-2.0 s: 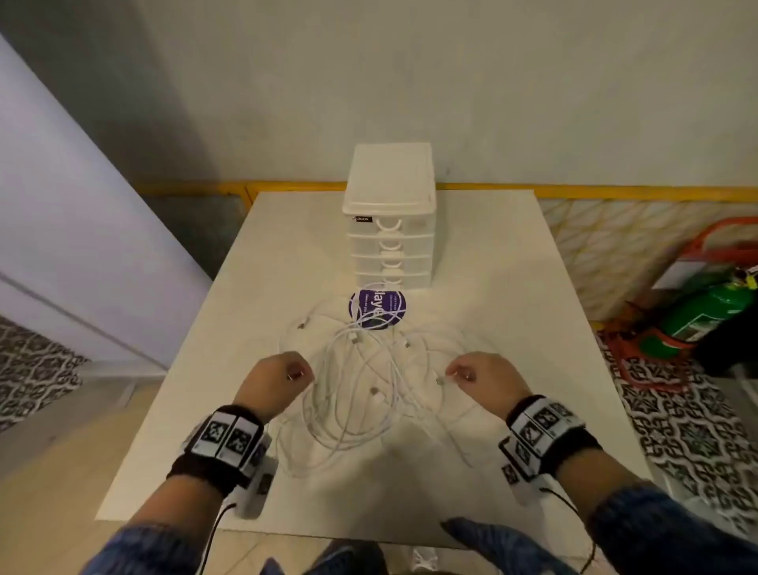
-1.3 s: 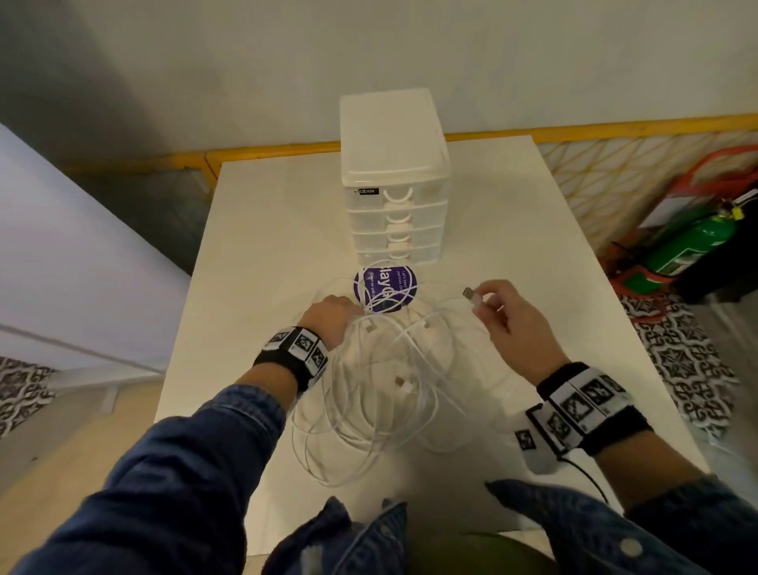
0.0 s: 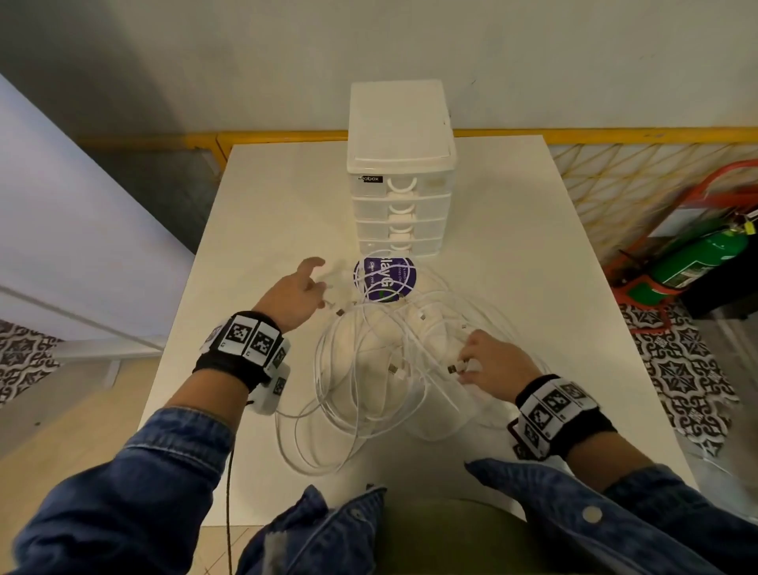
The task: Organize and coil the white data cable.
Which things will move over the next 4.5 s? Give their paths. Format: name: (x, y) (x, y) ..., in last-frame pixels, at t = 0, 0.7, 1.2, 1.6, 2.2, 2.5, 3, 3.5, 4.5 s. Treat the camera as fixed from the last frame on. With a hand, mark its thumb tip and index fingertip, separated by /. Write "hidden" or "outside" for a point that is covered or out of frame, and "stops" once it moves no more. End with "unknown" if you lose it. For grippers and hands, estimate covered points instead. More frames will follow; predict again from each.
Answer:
bunch of white USB cables: (381, 359) (376, 365) (373, 359) (371, 358) (343, 297) (335, 302) (364, 305) (430, 330) (408, 346)
left hand: (322, 285)/(325, 265) (246, 294)/(252, 275) (273, 277)/(274, 279) (317, 300)/(311, 304) (345, 212)/(344, 204) (330, 190)/(346, 189) (358, 207)/(384, 210) (420, 222)/(435, 207) (414, 229)/(427, 232)
right hand: (456, 376)/(460, 365) (461, 295)/(471, 312) (443, 284)/(436, 296) (424, 296)/(424, 293) (376, 209)/(377, 229) (367, 222)/(357, 222) (381, 233)/(364, 231) (426, 258)/(417, 278) (404, 285)/(408, 309)

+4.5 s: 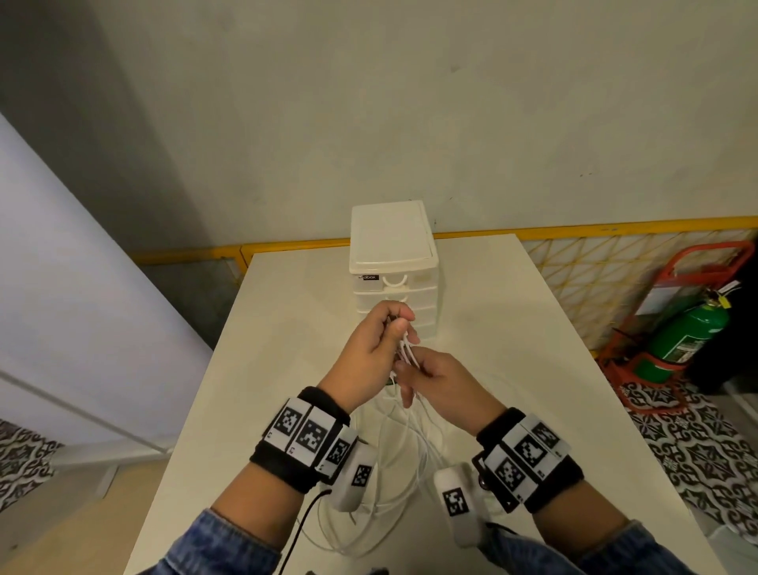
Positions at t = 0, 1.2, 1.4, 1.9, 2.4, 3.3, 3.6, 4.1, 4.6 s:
bunch of white USB cables: (403, 415) (400, 409) (415, 359) (397, 390) (400, 379) (406, 369) (406, 336) (346, 325) (404, 360)
left hand: (401, 315)/(411, 316) (399, 297)/(387, 337) (346, 227)/(360, 272) (392, 266)/(393, 309) (382, 258)/(391, 296) (392, 303)/(383, 359) (381, 267)/(380, 315) (264, 216)/(297, 229) (408, 353)/(380, 370)
right hand: (397, 362)/(401, 382) (408, 352)/(409, 367) (410, 378)/(413, 389) (392, 315)/(387, 294) (409, 297)/(402, 296) (401, 324)/(394, 324) (407, 341)/(404, 334) (395, 387)/(385, 386) (415, 345)/(415, 347)

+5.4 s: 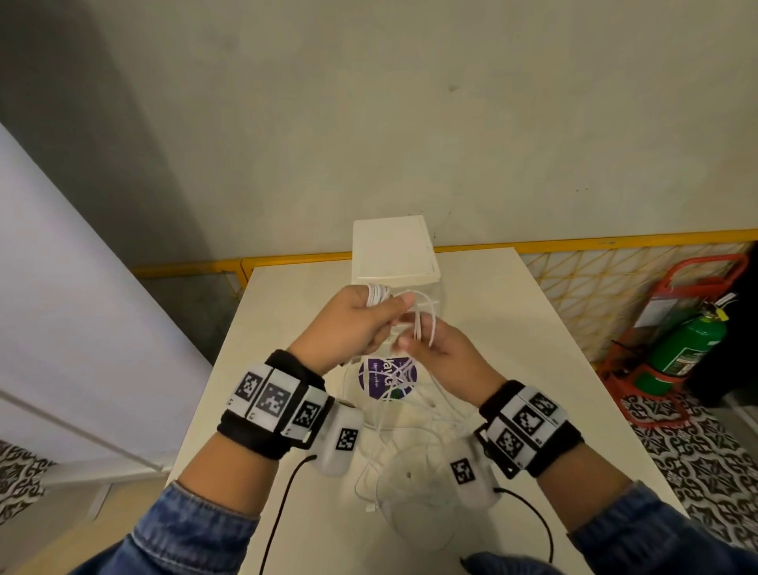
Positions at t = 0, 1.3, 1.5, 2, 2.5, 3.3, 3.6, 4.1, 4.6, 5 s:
bunch of white USB cables: (400, 326) (320, 294) (301, 267) (384, 349) (369, 318) (388, 342) (376, 354) (324, 290) (356, 345) (376, 356)
left hand: (408, 296)/(384, 325) (262, 242)/(297, 250) (313, 241)/(336, 265) (404, 357)/(374, 372) (395, 306)/(372, 334) (407, 377)/(376, 388) (386, 321)/(382, 362) (282, 242)/(315, 253) (388, 338)/(369, 379) (403, 344)/(381, 387)
right hand: (398, 341)/(391, 320) (390, 380)/(388, 401) (375, 385)/(372, 404) (419, 365)/(411, 358) (410, 386)/(437, 331) (440, 308)/(435, 317) (410, 358)/(412, 357) (374, 402)/(369, 399) (393, 368)/(393, 362) (399, 363)/(397, 327)

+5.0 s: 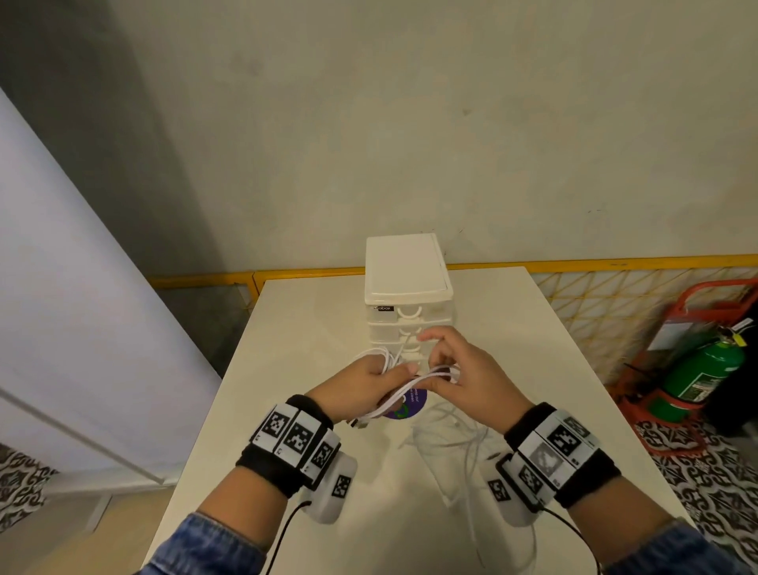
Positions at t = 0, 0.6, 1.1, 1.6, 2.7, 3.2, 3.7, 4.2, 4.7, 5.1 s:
bunch of white USB cables: (391, 373) (398, 381) (391, 345) (310, 316) (399, 388) (399, 371) (389, 360) (353, 307) (313, 304) (383, 326)
left hand: (419, 362)/(396, 405) (427, 390)/(429, 414) (373, 276)/(375, 321) (265, 271)/(304, 264) (428, 404)/(412, 414) (432, 378)/(409, 400) (373, 309)/(378, 359) (300, 261)/(338, 292) (254, 273)/(291, 295) (349, 272)/(374, 313)
right hand: (414, 381)/(413, 345) (411, 378)/(393, 359) (392, 402)/(398, 430) (381, 420)/(378, 423) (397, 385)/(378, 364) (400, 364)/(398, 357) (433, 362)/(436, 371) (398, 389)/(406, 410) (426, 404)/(430, 379) (425, 323)/(415, 294)

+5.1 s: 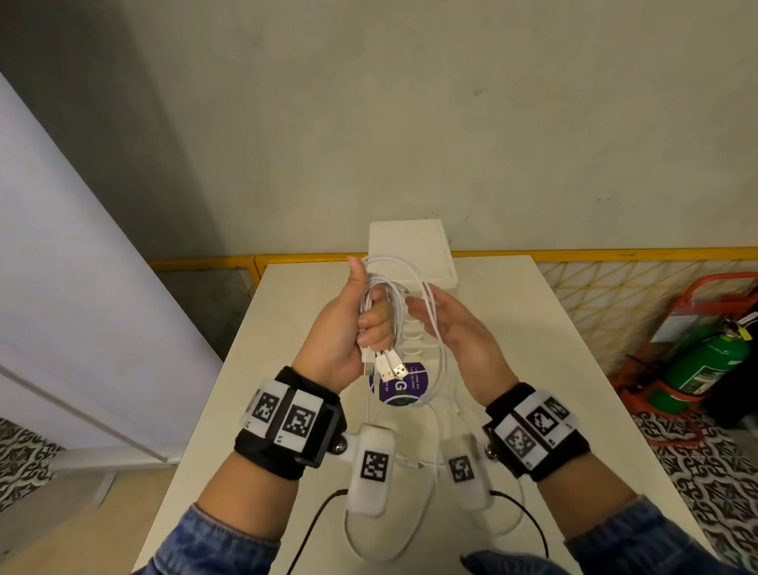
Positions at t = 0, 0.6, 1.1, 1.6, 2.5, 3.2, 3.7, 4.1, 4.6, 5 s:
bunch of white USB cables: (386, 314) (383, 330) (318, 326) (315, 303) (402, 364) (319, 326) (241, 302) (341, 315) (395, 334) (397, 328)
left hand: (352, 258)/(377, 300) (348, 274)/(376, 321) (244, 287)/(291, 299) (369, 306)/(356, 308) (393, 316)/(398, 352) (279, 284)/(303, 303) (269, 269)/(265, 276) (374, 314)/(373, 325) (403, 306)/(402, 337) (395, 295)/(399, 332)
right hand: (430, 312)/(419, 282) (437, 325)/(431, 309) (386, 401)/(394, 419) (368, 408)/(359, 420) (426, 352)/(428, 380) (400, 413)/(388, 403) (397, 393)/(403, 399) (417, 317)/(407, 335) (430, 329)/(432, 349) (416, 329)/(410, 305)

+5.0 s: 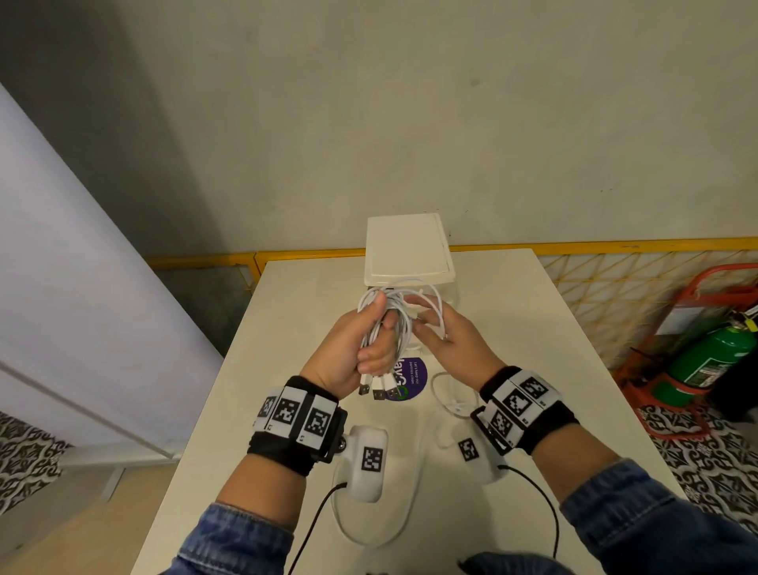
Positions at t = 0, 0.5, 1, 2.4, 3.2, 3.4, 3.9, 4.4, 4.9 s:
bunch of white USB cables: (391, 322) (347, 295) (313, 295) (356, 308) (399, 330) (387, 326) (330, 289) (275, 305) (366, 354)
left hand: (386, 289)/(392, 327) (303, 255)/(345, 278) (352, 285)/(343, 280) (391, 313)/(378, 322) (419, 348)/(415, 356) (401, 321)/(395, 339) (279, 248)/(309, 270) (256, 270)/(277, 276) (356, 310)/(386, 370)
right hand: (412, 323)/(405, 300) (429, 349)/(424, 362) (373, 410)/(365, 410) (413, 333)/(398, 327) (433, 305)/(424, 311) (437, 319)/(425, 323) (429, 349)/(414, 350) (386, 391)/(393, 409) (379, 333)/(376, 337)

